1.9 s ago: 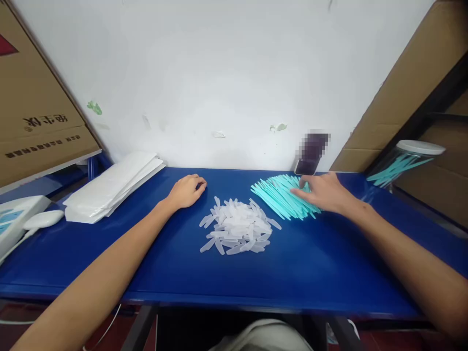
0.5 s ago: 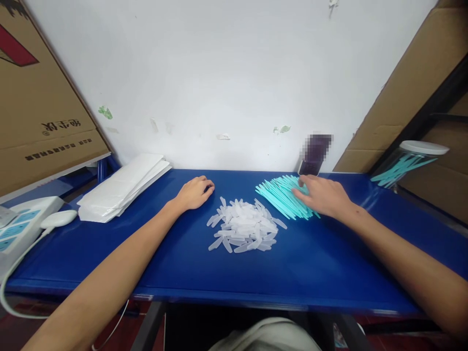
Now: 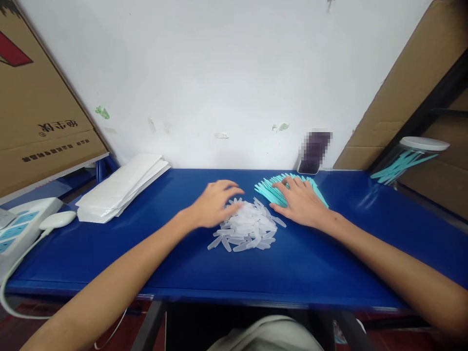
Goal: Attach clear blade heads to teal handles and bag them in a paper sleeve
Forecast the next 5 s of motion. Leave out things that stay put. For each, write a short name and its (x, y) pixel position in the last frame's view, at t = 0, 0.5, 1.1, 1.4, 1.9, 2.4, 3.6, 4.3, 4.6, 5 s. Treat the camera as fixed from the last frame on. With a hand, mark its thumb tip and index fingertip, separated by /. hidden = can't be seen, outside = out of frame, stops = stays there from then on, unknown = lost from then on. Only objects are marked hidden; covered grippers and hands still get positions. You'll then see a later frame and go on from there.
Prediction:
pile of clear blade heads: (246, 226) (243, 222) (225, 191) (219, 185) (214, 187) stops
teal handle: hidden hidden hidden hidden hidden (268, 215) (258, 244) stops
left hand: (243, 205)/(245, 196) (267, 252)/(252, 199) (233, 203)/(230, 181) (228, 196)/(226, 176) (231, 192)/(233, 189) (220, 190)/(219, 192) (235, 213)/(227, 218) (247, 227)/(254, 224) (246, 228)/(254, 221) (243, 212)/(251, 209)
right hand: (272, 202)/(275, 187) (248, 225)/(249, 197) (220, 186)/(223, 182) (218, 172)/(219, 169) (272, 197)/(278, 197) (272, 219)/(274, 220) (261, 226)/(263, 228) (277, 200)/(280, 200) (278, 202)/(279, 204) (278, 203)/(277, 205)

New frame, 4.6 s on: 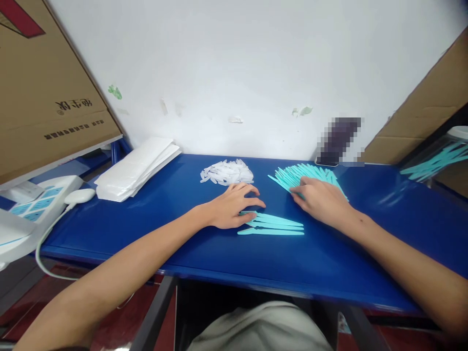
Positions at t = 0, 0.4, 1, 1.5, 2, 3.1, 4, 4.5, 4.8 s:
left hand: (258, 216)/(265, 209) (256, 200)/(263, 197) (252, 202)/(261, 197) (254, 211)/(263, 204) (247, 214)/(260, 211) (256, 217)/(263, 200) (223, 180)/(229, 179) (234, 182)/(234, 178) (236, 175)/(236, 174)
right hand: (292, 192)/(292, 194) (292, 193)/(290, 196) (279, 205)/(272, 206) (288, 194)/(292, 196) (290, 196)/(290, 198) (284, 199)/(278, 194) (281, 200)/(275, 202) (280, 196)/(281, 187) (284, 191)/(279, 188)

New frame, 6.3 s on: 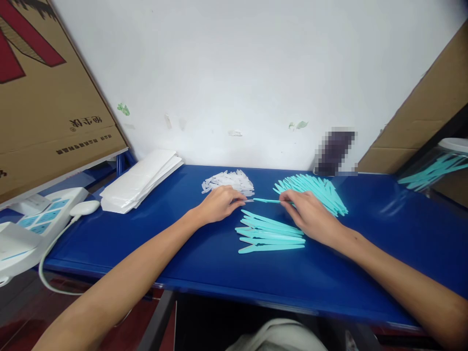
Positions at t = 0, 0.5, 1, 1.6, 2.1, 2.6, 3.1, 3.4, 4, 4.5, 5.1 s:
teal handle: (272, 220) (272, 220) (272, 220) (273, 217) (279, 206) (282, 195) (277, 198) (277, 200) (275, 212) stops
teal handle: hidden hidden hidden hidden hidden hidden hidden hidden (272, 225) (272, 226) (283, 204)
clear blade head: hidden hidden hidden hidden (238, 184) (239, 186) (240, 189) (248, 194) (250, 203) (250, 203) hidden
left hand: (244, 203)/(247, 201) (249, 204)/(252, 204) (235, 197)/(237, 195) (242, 193)/(250, 185) (243, 187)/(241, 181) (245, 185)/(238, 191) (245, 186)/(239, 191) (246, 189)/(245, 194) (237, 202)/(237, 204) (237, 207)/(238, 208) (243, 202)/(244, 203)
right hand: (282, 203)/(284, 207) (275, 205)/(273, 208) (274, 216)/(276, 219) (279, 220)/(278, 221) (287, 211)/(289, 217) (290, 199)/(290, 201) (285, 200)/(286, 204) (284, 200)/(285, 206) (279, 216)/(284, 213) (275, 225)/(277, 229) (284, 206)/(282, 207)

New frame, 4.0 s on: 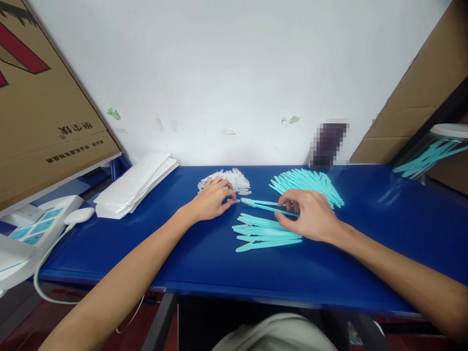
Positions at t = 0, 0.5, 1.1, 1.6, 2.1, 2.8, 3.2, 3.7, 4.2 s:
teal handle: (269, 222) (269, 223) (279, 201) (272, 198) (270, 203) (270, 210) stops
teal handle: hidden hidden hidden hidden hidden (270, 223) (271, 223) (273, 224) (276, 203)
clear blade head: (236, 201) (237, 205) (244, 197) (241, 196) (246, 200) (252, 212) stops
clear blade head: hidden hidden hidden hidden hidden hidden (223, 196) (241, 198) (242, 196)
left hand: (234, 201)/(234, 203) (234, 206)/(235, 207) (239, 201)/(240, 202) (238, 196)/(238, 195) (246, 202)/(246, 202) (224, 196)/(225, 195) (221, 196)/(220, 196) (236, 201)/(237, 202) (237, 199)/(240, 199)
right hand: (276, 212)/(280, 209) (272, 222)/(275, 225) (280, 202)/(278, 204) (279, 199)/(278, 202) (275, 203)/(273, 205) (275, 212)/(274, 216) (272, 223)/(279, 226) (276, 227)/(279, 230) (279, 205)/(279, 207)

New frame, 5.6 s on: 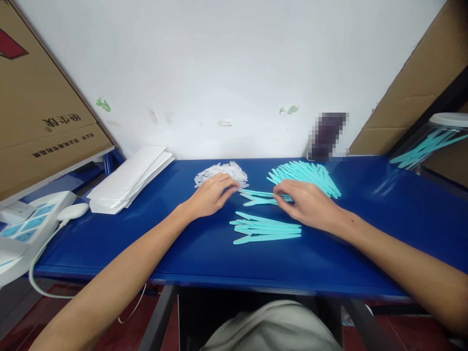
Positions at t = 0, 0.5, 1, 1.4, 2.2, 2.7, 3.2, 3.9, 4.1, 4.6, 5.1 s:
teal handle: hidden (266, 220) (266, 220) (269, 221) (273, 192) (270, 194) (270, 193) (269, 199) (271, 210) stops
teal handle: hidden hidden hidden hidden (269, 227) (269, 227) (269, 227) (269, 227) (269, 227) (269, 226) (272, 196)
clear blade head: hidden hidden hidden hidden hidden hidden hidden (230, 191) (234, 193) (234, 187) (234, 179)
left hand: (236, 190)/(240, 190) (237, 190)/(242, 185) (229, 190)/(231, 190) (231, 192)/(233, 193) (226, 198)/(230, 196) (229, 187)/(237, 185) (238, 192)/(239, 192) (226, 189)/(229, 187) (230, 193)/(230, 193) (235, 190)/(232, 190) (236, 181)/(239, 176)
right hand: (278, 197)/(276, 199) (273, 198)/(273, 200) (269, 222)/(272, 222) (274, 223)/(279, 225) (276, 195)/(276, 196) (278, 197)/(276, 198) (278, 195)/(276, 197) (273, 199)/(270, 200) (270, 214)/(268, 212) (269, 228)/(272, 229) (274, 196)/(267, 196)

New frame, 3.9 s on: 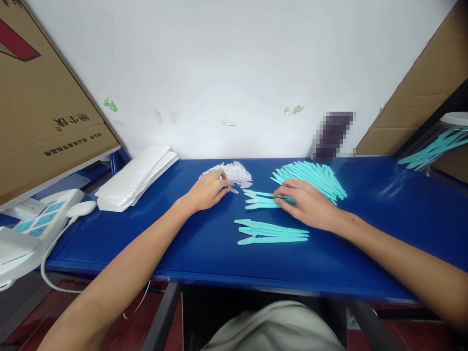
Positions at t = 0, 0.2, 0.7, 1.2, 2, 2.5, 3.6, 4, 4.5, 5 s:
teal handle: (273, 199) (275, 210) stops
teal handle: (273, 227) (273, 227) (273, 225) (277, 196) (279, 194) (277, 196) (273, 203) hidden hidden hidden
teal handle: hidden hidden hidden (270, 227) (270, 227) (270, 227) (270, 227) (270, 226) (274, 213) (274, 192)
clear blade head: (234, 190) (238, 192) (238, 186) (238, 179) (245, 186) (252, 196) hidden hidden hidden hidden
left hand: (229, 189)/(233, 187) (234, 192)/(234, 193) (239, 190)/(236, 190) (240, 180)/(243, 175) (247, 188)/(242, 186) (255, 198)/(253, 197) (232, 190)/(238, 186) (231, 194)/(236, 192) (231, 184)/(242, 183) (242, 187)/(242, 185)
right hand: (278, 199)/(274, 200) (274, 214)/(272, 211) (274, 228)/(276, 229) (279, 195)/(271, 196) (278, 196)/(271, 194) (276, 200)/(269, 199) (275, 225)/(275, 227) (276, 229)/(278, 226) (276, 215)/(281, 219) (279, 194)/(279, 198)

